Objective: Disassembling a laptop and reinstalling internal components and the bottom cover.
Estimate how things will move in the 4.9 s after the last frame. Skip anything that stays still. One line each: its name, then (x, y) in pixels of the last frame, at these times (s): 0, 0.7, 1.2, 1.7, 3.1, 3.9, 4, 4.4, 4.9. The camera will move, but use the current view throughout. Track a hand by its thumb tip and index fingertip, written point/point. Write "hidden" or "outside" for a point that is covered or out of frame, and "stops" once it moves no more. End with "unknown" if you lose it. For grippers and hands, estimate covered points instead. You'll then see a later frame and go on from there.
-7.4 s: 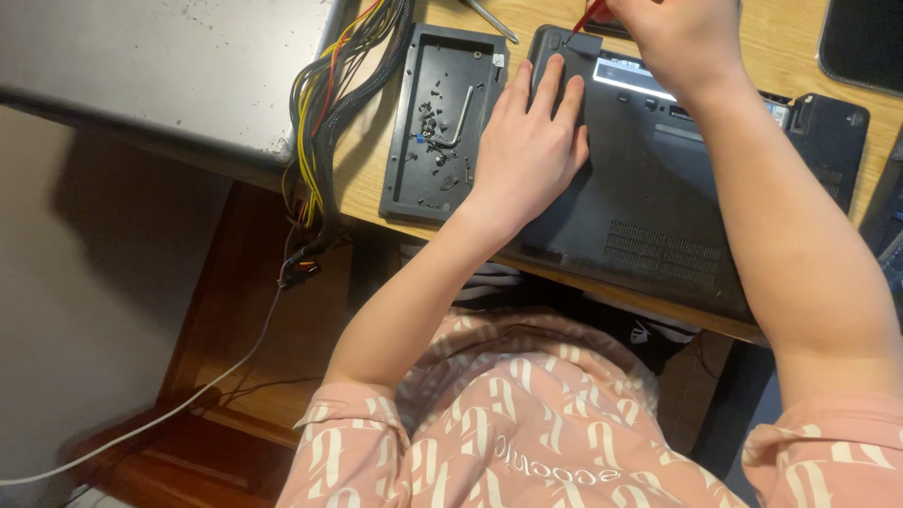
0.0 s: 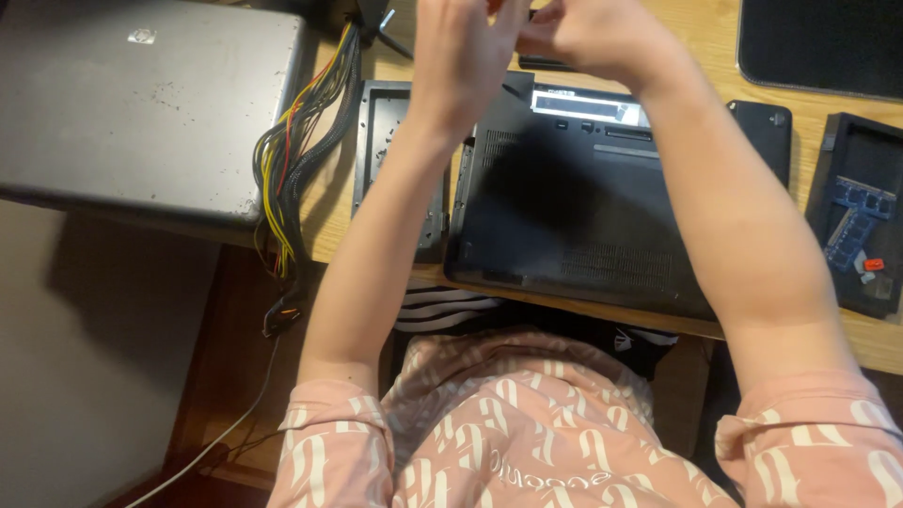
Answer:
red-handled screwdriver: (525, 14) (515, 33) (516, 37) outside hidden hidden outside outside (699, 163)
left hand: outside outside outside (605, 330)/(648, 267) (526, 313)/(564, 281) (600, 326)/(633, 269) (601, 325)/(637, 269) (615, 318)/(640, 269) (605, 306)/(624, 267)
right hand: (509, 34)/(506, 13) (505, 35)/(500, 23) (507, 37)/(506, 24) outside (661, 333)/(671, 300) unknown

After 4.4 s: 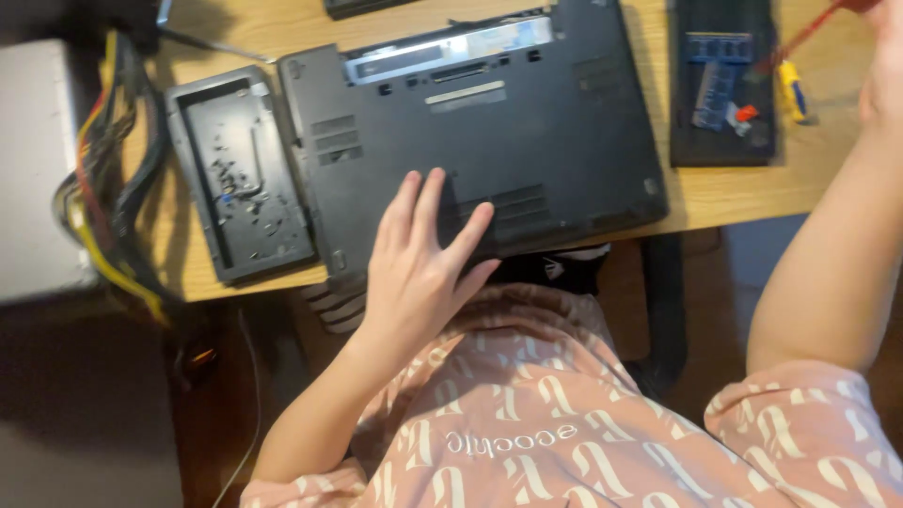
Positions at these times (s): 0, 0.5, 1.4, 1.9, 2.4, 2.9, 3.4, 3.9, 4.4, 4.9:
red-handled screwdriver: (838, 7) (490, 72) (430, 137) (446, 133) (445, 132) (462, 127) (451, 130) (461, 135) (464, 138) (440, 145)
left hand: (489, 261)/(486, 205) (475, 253)/(472, 208) (472, 251)/(468, 209) (472, 246)/(468, 207) (473, 242)/(467, 203) (473, 241)/(468, 200) (444, 213)/(432, 185) (453, 174)/(442, 170) stops
right hand: (859, 8)/outside (486, 82)/(510, 22) (423, 165)/(441, 114) (450, 166)/(495, 112) (447, 138)/(447, 110) (462, 149)/(521, 104) (448, 151)/(453, 115) (465, 155)/(436, 92) (460, 115)/(460, 57) (428, 186)/(379, 136)

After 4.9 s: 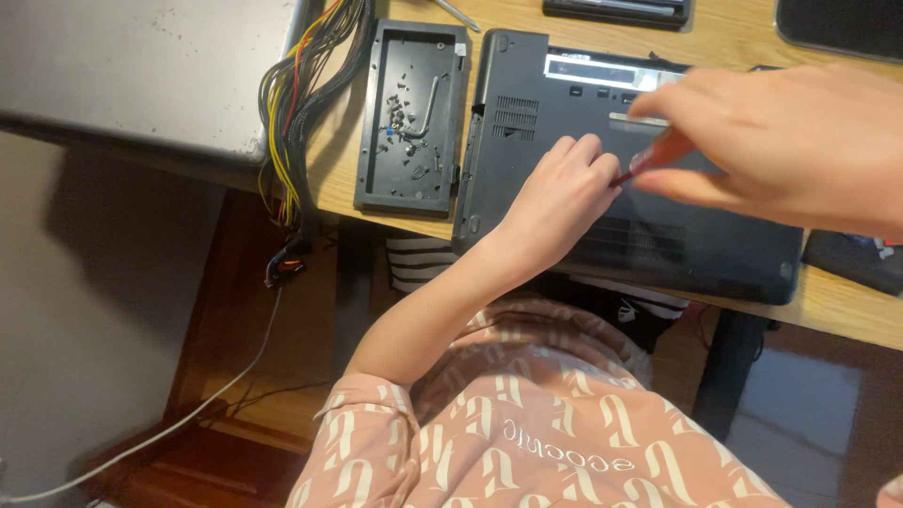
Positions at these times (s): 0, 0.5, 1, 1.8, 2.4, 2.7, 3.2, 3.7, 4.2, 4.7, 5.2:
red-handled screwdriver: (649, 158) (652, 164) (665, 162) (662, 166) (769, 149) (753, 168) (745, 197) (730, 184) (681, 207) (665, 156) (689, 184)
small black screw: hidden hidden hidden hidden (656, 191) (676, 195) (677, 189) (640, 173) (598, 195) (456, 237) (417, 215)
left hand: (616, 191)/(606, 181) (609, 196)/(604, 185) (611, 196)/(609, 181) (613, 197)/(605, 186) (599, 187)/(600, 184) (614, 191)/(590, 190) (595, 196)/(602, 189) (611, 159)/(598, 151) (585, 202)/(581, 189) (447, 246)/(442, 235) (372, 188)/(365, 167)
right hand: (653, 186)/(631, 125) (670, 145)/(692, 99) (657, 178)/(650, 117) (662, 156)/(668, 108) (760, 147)/(752, 94) (731, 193)/(743, 163) (753, 214)/(723, 195) (721, 209)/(704, 177) (664, 231)/(655, 188) (688, 168)/(676, 143) (483, 173)/(463, 150)

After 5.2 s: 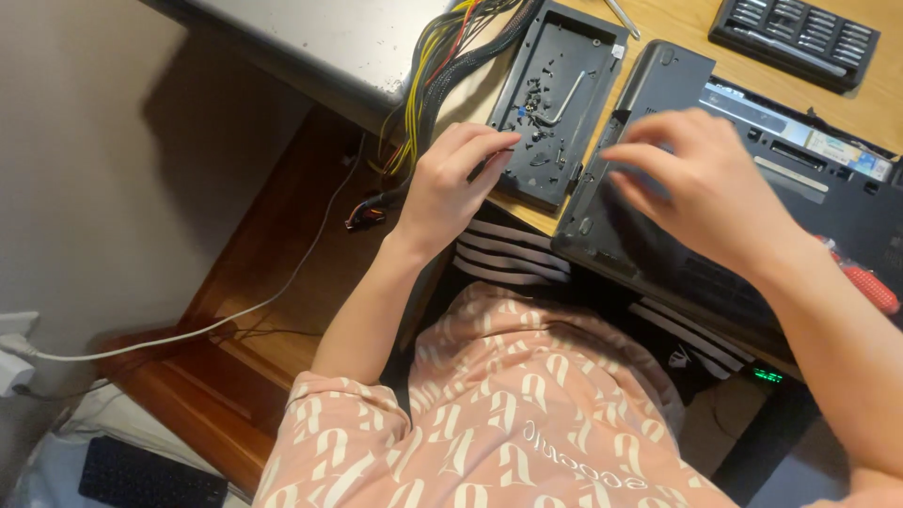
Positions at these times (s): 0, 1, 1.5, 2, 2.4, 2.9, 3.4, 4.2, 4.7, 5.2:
small black screw: (550, 199) (487, 136) (615, 182) (719, 263) (720, 279) (673, 204) hidden hidden hidden hidden
small black screw: hidden hidden (640, 180) (722, 268) (726, 278) (728, 259) (822, 287) (750, 308) (744, 300) hidden
left hand: (507, 158)/(514, 136) (481, 152)/(480, 130) (594, 203)/(610, 168) (698, 267)/(735, 245) (707, 282)/(745, 266) (659, 202)/(671, 188) (582, 143)/(598, 124) (737, 306)/(738, 321) (729, 285)/(745, 306) (698, 242)/(688, 258)
right hand: (624, 179)/(616, 151) (522, 122)/(518, 111) (651, 182)/(639, 168) (735, 269)/(734, 254) (733, 279)/(736, 266) (751, 260)/(746, 255) (858, 267)/(861, 264) (769, 317)/(777, 304) (775, 306)/(771, 290) (823, 265)/(854, 247)

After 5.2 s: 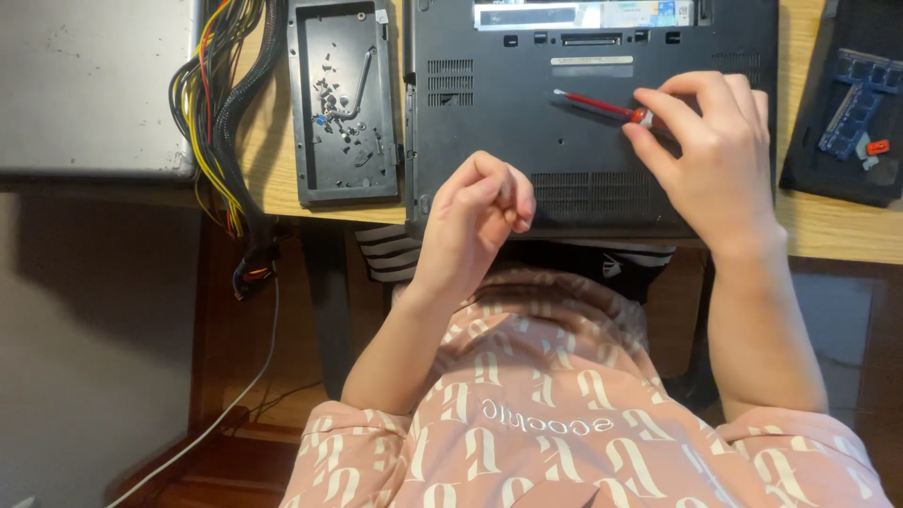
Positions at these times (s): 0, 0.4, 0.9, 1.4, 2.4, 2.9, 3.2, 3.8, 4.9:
red-handled screwdriver: (645, 117) (615, 161) (570, 226) (591, 288) (609, 272) (632, 241) outside hidden hidden
left hand: (498, 180)/(501, 198) (563, 192)/(564, 191) (546, 255)/(545, 253) (556, 330)/(550, 317) (550, 271)/(548, 255) (532, 231)/(531, 222) (509, 189)/(507, 178) (511, 129)/(506, 117) (459, 92)/(457, 72)
right hand: (634, 127)/(642, 99) (619, 164)/(613, 159) (618, 244)/(592, 226) (600, 292)/(587, 276) (591, 276)/(586, 263) (631, 255)/(622, 238) outside (852, 42)/(861, 13) outside

